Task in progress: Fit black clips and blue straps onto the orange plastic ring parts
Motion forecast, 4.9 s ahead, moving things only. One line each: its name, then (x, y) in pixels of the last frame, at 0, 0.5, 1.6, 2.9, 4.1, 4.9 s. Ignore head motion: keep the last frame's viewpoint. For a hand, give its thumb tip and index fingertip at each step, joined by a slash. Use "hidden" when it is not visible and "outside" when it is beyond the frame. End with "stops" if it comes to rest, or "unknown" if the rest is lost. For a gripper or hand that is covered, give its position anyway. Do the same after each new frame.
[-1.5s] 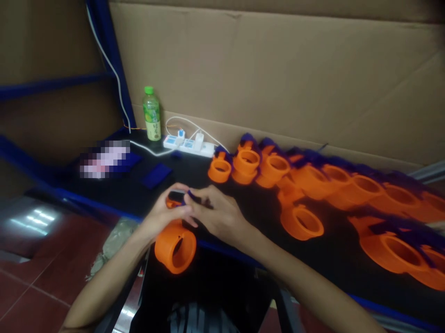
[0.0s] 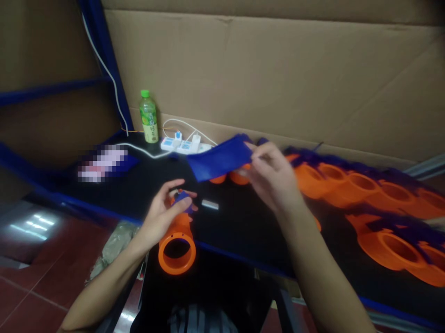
orange plastic ring part: (177, 246) (187, 237) (192, 245) (193, 245) (369, 236) (364, 233)
blue strap: (219, 158) (216, 194) (203, 233) (201, 241) hidden hidden
left hand: (190, 198)/(184, 182) (188, 196)/(178, 175) (197, 217)/(188, 187) (205, 247)/(202, 200) (194, 200)/(197, 188) (178, 190)/(182, 187)
right hand: (252, 158)/(253, 160) (216, 202)/(216, 167) (201, 218)/(198, 204) (206, 219)/(204, 215) (356, 231)/(385, 221) unknown

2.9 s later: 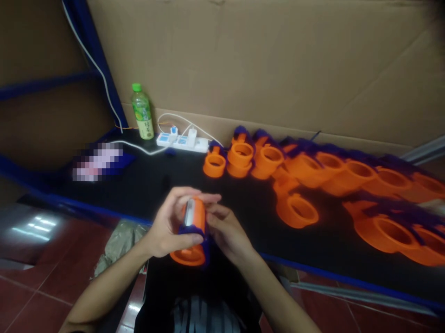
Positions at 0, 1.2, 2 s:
orange plastic ring part: (190, 240) (367, 223) (363, 220)
left hand: (204, 241)/(199, 194) (192, 195)/(195, 183) (176, 186)/(180, 182)
right hand: (205, 214)/(202, 209) (354, 218)/(382, 207) unknown

